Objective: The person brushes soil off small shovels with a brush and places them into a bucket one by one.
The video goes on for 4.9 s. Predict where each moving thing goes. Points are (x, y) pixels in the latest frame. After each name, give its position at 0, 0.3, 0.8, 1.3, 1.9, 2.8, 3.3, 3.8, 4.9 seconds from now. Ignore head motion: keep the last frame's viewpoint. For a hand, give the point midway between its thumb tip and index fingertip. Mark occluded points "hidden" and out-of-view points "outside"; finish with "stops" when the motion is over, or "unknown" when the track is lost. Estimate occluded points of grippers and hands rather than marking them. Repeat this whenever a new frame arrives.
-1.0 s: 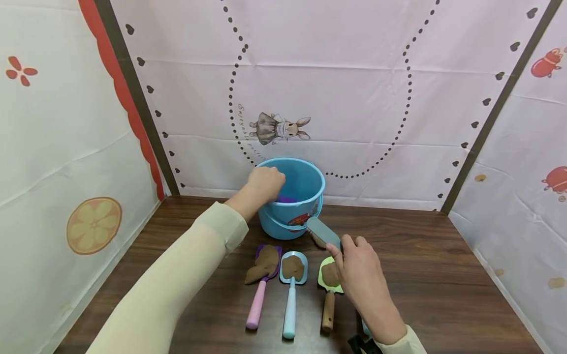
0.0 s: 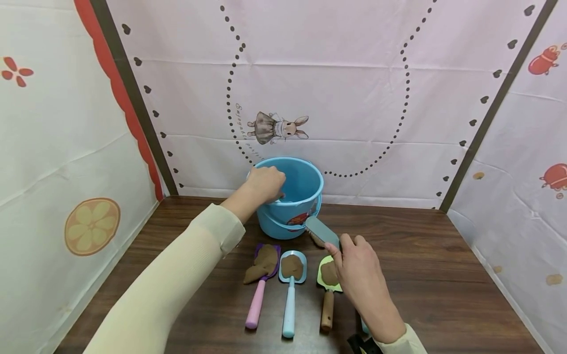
purple shovel with pink handle: (262, 282) (262, 282) (262, 282) (262, 282) (262, 282) (262, 280) (250, 270) (254, 260) (279, 257)
gray-blue brush: (324, 233) (324, 233) (323, 233) (323, 233) (325, 234) (324, 233) (323, 234) (313, 240) (297, 249)
large clump of brown soil: (263, 263) (263, 263) (263, 263) (263, 263) (263, 263) (267, 261) (259, 255) (267, 243) (305, 241)
left hand: (272, 190) (274, 191) (256, 207) (242, 255) (246, 278) (247, 288) (239, 270) (240, 264) (261, 258)
right hand: (322, 249) (322, 250) (321, 251) (321, 250) (322, 249) (323, 249) (321, 250) (312, 256) (298, 263)

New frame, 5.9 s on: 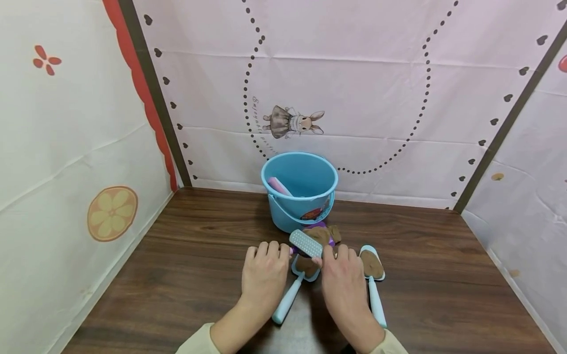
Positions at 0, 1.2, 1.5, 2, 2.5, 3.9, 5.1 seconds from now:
purple shovel with pink handle: (293, 250) (291, 248) (291, 247) (294, 231) (286, 250) (289, 249) (302, 236)
gray-blue brush: (308, 245) (310, 243) (314, 239) (299, 249) (326, 232) (327, 233) (304, 246)
large clump of brown soil: (319, 235) (318, 230) (318, 228) (308, 231) (309, 234) (328, 255) (328, 255)
right hand: (310, 259) (310, 254) (315, 252) (304, 260) (325, 246) (326, 249) (307, 259)

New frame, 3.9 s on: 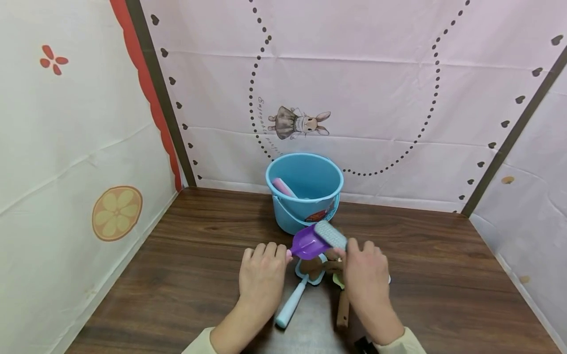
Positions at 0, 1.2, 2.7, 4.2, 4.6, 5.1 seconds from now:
purple shovel with pink handle: (293, 252) (307, 239) (292, 249) (300, 257) stops
gray-blue brush: (332, 236) (309, 249) (347, 226) (340, 226) (313, 243) (320, 238)
left hand: (275, 254) (278, 253) (274, 251) (287, 259) stops
right hand: (332, 252) (311, 262) (346, 246) (337, 244) (318, 257) (324, 254)

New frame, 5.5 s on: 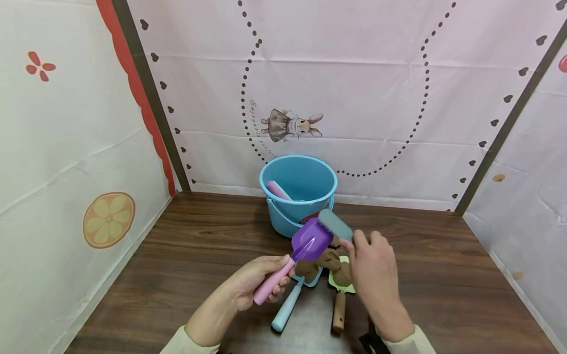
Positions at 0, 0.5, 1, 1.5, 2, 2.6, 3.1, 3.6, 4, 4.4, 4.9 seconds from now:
purple shovel with pink handle: (293, 260) (293, 258) (294, 259) (287, 250) (282, 184) (295, 191) (291, 198) (285, 195) (280, 193) (274, 191) (274, 191)
gray-blue brush: (338, 226) (300, 250) (345, 223) (344, 224) (339, 229) (337, 231) (335, 234) (335, 234) (337, 233) (334, 234) (326, 238)
left hand: (279, 263) (279, 262) (279, 263) (275, 253) (262, 196) (276, 189) (275, 187) (276, 188) (282, 181) (266, 231) (270, 254)
right hand: (334, 245) (305, 265) (344, 244) (344, 244) (338, 249) (336, 249) (334, 249) (334, 249) (336, 249) (335, 250) (330, 254)

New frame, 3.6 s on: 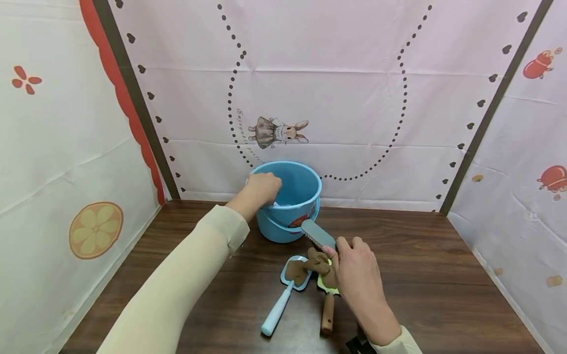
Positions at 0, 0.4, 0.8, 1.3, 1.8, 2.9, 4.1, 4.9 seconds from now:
purple shovel with pink handle: (273, 200) (267, 198) (261, 195) stops
light blue shovel: (288, 291) (288, 291) (288, 291) (288, 291) (288, 291) (273, 268) (282, 253) (282, 256)
gray-blue brush: (321, 236) (323, 235) (320, 236) (312, 240) (316, 237) (312, 239) (305, 244) (301, 249)
small clump of brown soil: (296, 271) (296, 271) (296, 271) (296, 271) (296, 271) (287, 257) (301, 234) (303, 237)
left hand: (264, 193) (270, 186) (254, 235) (258, 258) (270, 284) (254, 274) (264, 258) (266, 261)
right hand: (320, 251) (322, 251) (321, 252) (316, 255) (320, 253) (315, 256) (306, 258) (300, 262)

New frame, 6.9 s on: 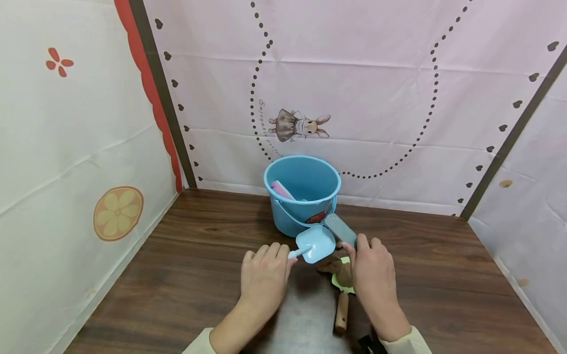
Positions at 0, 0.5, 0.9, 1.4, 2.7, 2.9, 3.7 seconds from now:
gray-blue brush: (342, 230) (321, 243) (314, 247) (332, 235) (348, 230) (345, 231) (332, 233)
right hand: (335, 248) (323, 255) (318, 259) (330, 250) (347, 246) (344, 246) (332, 248)

